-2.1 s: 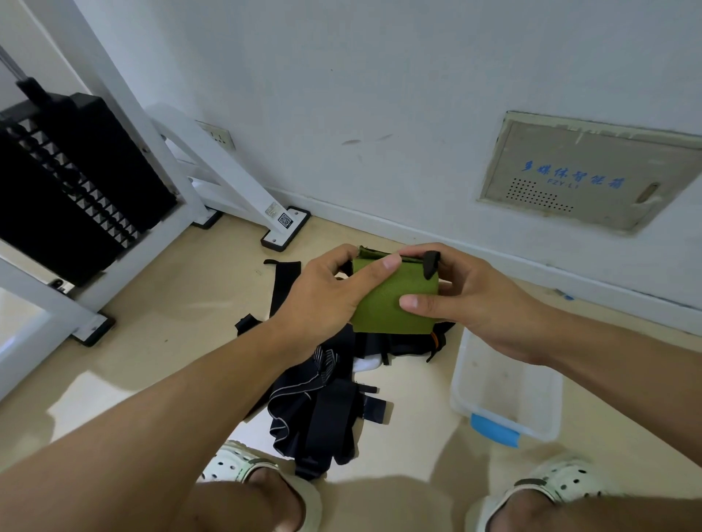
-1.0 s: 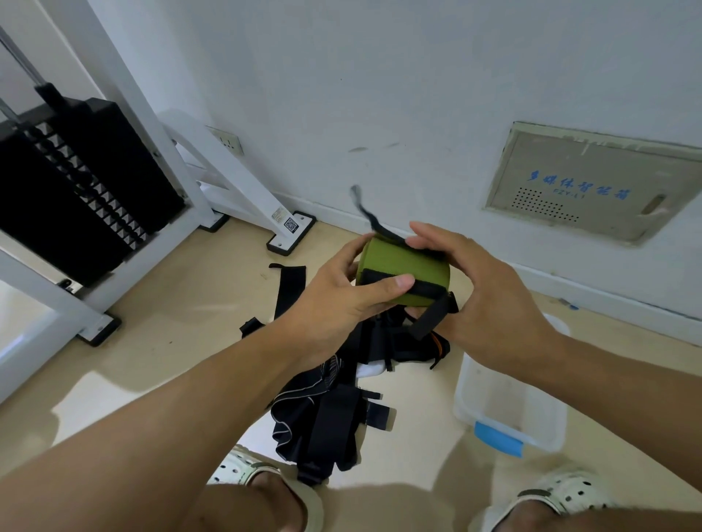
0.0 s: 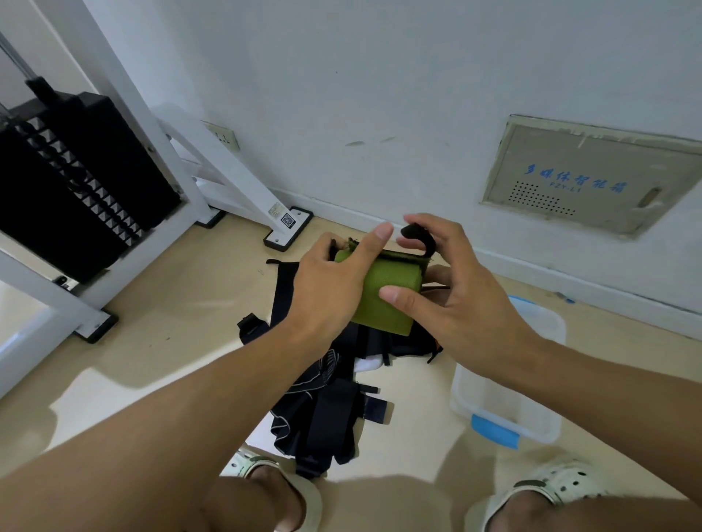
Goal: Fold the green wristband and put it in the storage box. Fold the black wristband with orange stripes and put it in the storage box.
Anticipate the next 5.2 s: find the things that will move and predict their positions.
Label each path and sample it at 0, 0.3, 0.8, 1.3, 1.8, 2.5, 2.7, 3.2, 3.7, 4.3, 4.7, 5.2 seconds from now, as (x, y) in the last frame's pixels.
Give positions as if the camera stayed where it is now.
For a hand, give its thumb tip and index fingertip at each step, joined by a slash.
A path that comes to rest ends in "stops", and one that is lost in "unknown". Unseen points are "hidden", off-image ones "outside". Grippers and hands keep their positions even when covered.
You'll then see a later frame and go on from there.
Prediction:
green wristband: (384, 291) (387, 285) (396, 308) (398, 304) (455, 293) (503, 343) (501, 343) (482, 346) (485, 340) stops
black wristband with orange stripes: (430, 347) (430, 347) (430, 347) (430, 347) (430, 347) (430, 347) (430, 347) (430, 347) (430, 347) (430, 347) (430, 347) (407, 291)
left hand: (389, 219)/(363, 261) (404, 252)/(384, 250) (425, 306)/(384, 281) (407, 279)/(386, 272) (465, 260)/(435, 268) (478, 315)/(475, 289) (481, 325)/(471, 295) (481, 337)/(468, 302) (480, 339)/(467, 314) (431, 341)/(417, 319) (381, 343)/(371, 330) (388, 339)/(380, 312)
right hand: (385, 292)/(404, 218) (404, 263)/(400, 218) (402, 288)/(388, 268) (408, 299)/(403, 271) (461, 303)/(453, 270) (500, 342)/(524, 338) (500, 347)/(518, 341) (484, 346)/(497, 362) (487, 358)/(488, 359) (509, 302)/(507, 298) (422, 335)/(422, 315) (430, 343)/(433, 344)

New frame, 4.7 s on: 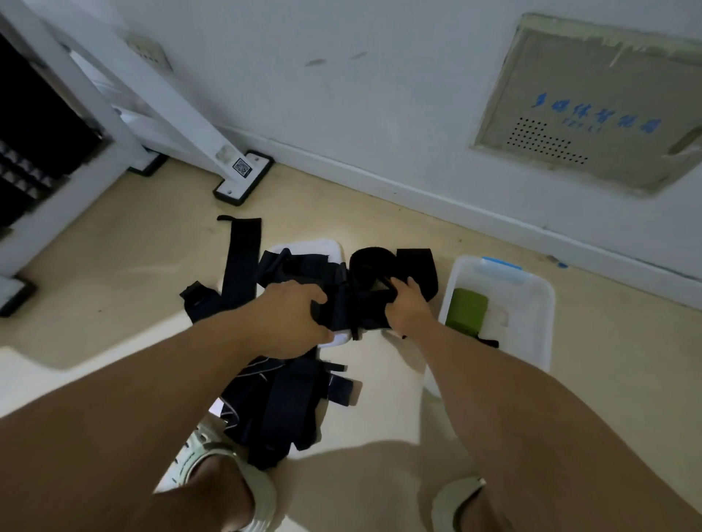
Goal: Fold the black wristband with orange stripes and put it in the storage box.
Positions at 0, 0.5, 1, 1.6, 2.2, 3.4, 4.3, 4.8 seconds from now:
black wristband with orange stripes: (381, 277) (374, 277) (371, 148) hidden hidden hidden hidden (132, 173)
plain black wristband: (416, 269) (409, 277) (419, 227) (399, 354) (277, 258) (353, 330) (370, 348) (359, 335)
left hand: (332, 333)/(322, 313) (341, 328)/(334, 290) (318, 318)/(310, 275) (330, 306)/(282, 192) (284, 200)/(319, 224) (309, 266)/(320, 277) (339, 237)/(366, 250) (308, 192)/(325, 180)
right hand: (392, 307)/(394, 283) (402, 316)/(404, 316) (404, 149)/(398, 153) (346, 299)/(372, 236) (320, 339)/(314, 355) (366, 351)/(360, 285) (370, 274)/(382, 121) (349, 262)/(360, 208)

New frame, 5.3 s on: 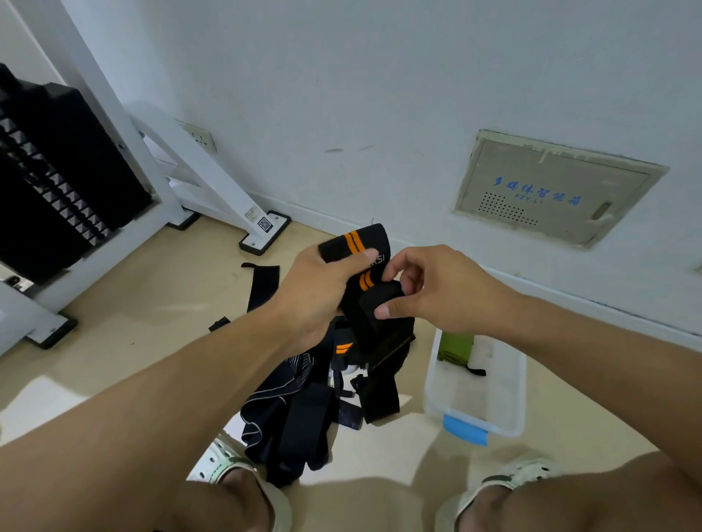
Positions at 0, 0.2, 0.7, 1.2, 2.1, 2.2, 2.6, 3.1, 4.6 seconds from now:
black wristband with orange stripes: (360, 258) (358, 268) (338, 274) (301, 293) (384, 299) (379, 310) (370, 348) (338, 306) (381, 321)
plain black wristband: (386, 342) (382, 350) (376, 342) (413, 351) (414, 333) (412, 335) (418, 328) (415, 311) (439, 349)
left hand: (370, 253)/(375, 260) (368, 258)/(369, 265) (329, 259)/(325, 241) (300, 254)/(293, 240) (391, 264)/(404, 268) (403, 269)/(408, 273) (366, 240)/(354, 248) (329, 224)/(326, 239) (363, 270)/(348, 236)
right hand: (375, 310)/(382, 284) (372, 317)/(383, 302) (374, 297)/(380, 291) (434, 293)/(437, 285) (405, 256)/(409, 255) (400, 263)/(402, 261) (408, 247)/(413, 248) (435, 227)/(444, 231) (387, 277)/(412, 298)

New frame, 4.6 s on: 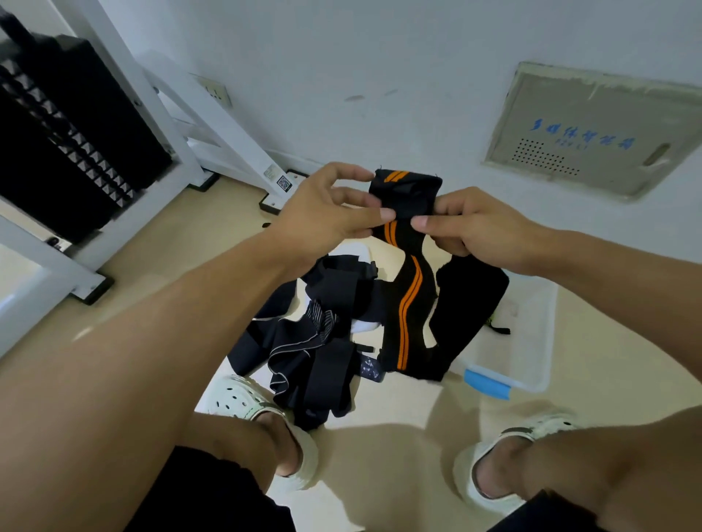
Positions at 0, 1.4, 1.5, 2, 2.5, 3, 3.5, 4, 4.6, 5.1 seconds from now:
black wristband with orange stripes: (407, 269) (400, 288) (399, 292) (387, 249) (387, 258) (359, 269) (383, 276) (376, 229) (365, 241) (363, 253)
plain black wristband: (468, 296) (469, 308) (462, 309) (461, 303) (465, 322) (428, 303) (413, 276) (423, 263) (403, 262) (402, 258)
left hand: (388, 216)/(372, 181) (406, 203)/(394, 208) (402, 201)/(402, 215) (318, 158)/(326, 175) (338, 175)/(334, 198) (356, 214)/(352, 206) (388, 206)/(385, 208) (337, 164)/(346, 171) (354, 150)/(359, 163) (390, 186)/(396, 186)
right hand: (413, 223)/(441, 243) (398, 218)/(415, 235) (396, 216)/(413, 237) (409, 225)/(428, 245) (407, 254)/(429, 265) (381, 249)/(397, 253) (404, 219)/(402, 194) (423, 175)/(425, 155) (398, 158)/(407, 143) (419, 142)/(426, 141)

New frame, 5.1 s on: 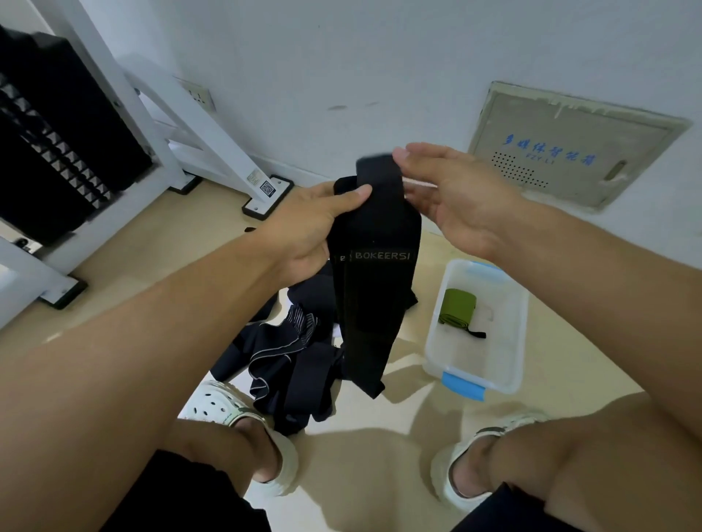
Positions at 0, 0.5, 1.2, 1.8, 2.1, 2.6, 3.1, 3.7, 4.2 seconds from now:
black wristband with orange stripes: (342, 258) (350, 239) (361, 240) (340, 244) (342, 242) (345, 247) (351, 261) (374, 263) (371, 264)
plain black wristband: (380, 263) (391, 248) (415, 228) (377, 249) (381, 255) (385, 268) (373, 277) (391, 276) (386, 277)
left hand: (367, 194)/(374, 195) (349, 187)/(370, 194) (348, 191)/(369, 203) (337, 183)/(364, 196) (346, 181)/(374, 198) (340, 185)/(342, 198) (358, 194)/(368, 193) (377, 209)/(383, 201) (373, 196)/(376, 203)
right hand: (394, 154)/(402, 153) (390, 187)/(379, 198) (406, 174)/(397, 195) (389, 198)/(389, 213) (375, 206)/(374, 201) (371, 215)/(363, 194) (374, 208)/(377, 216) (384, 200)/(393, 207) (379, 201)/(392, 209)

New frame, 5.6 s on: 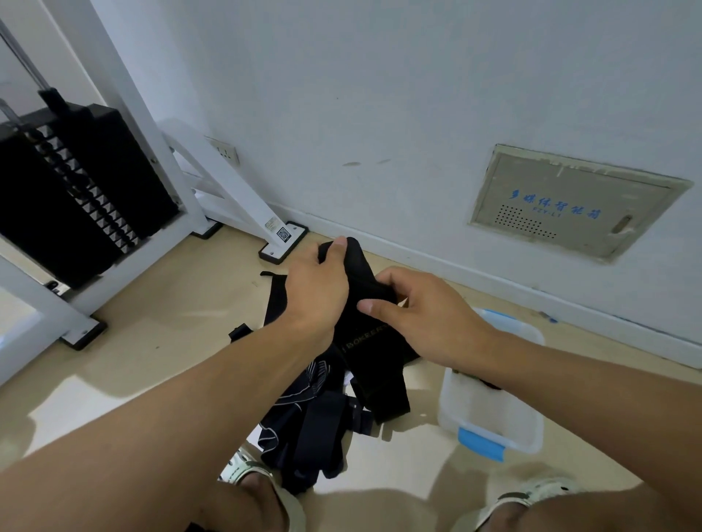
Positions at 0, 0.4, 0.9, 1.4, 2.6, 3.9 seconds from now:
black wristband with orange stripes: (356, 324) (357, 329) (370, 332) (382, 318) (386, 310) (376, 313)
plain black wristband: (375, 338) (373, 340) (385, 341) (394, 323) (396, 310) (381, 319)
left hand: (338, 237)/(347, 255) (362, 282)/(369, 281) (368, 294)/(368, 287) (391, 250)/(390, 286) (406, 269)/(396, 275) (388, 236)/(384, 278)
right hand: (360, 300)/(363, 299) (373, 323)/(360, 277) (378, 327)/(385, 307) (391, 305)/(412, 303) (387, 320)/(387, 250) (388, 282)/(401, 288)

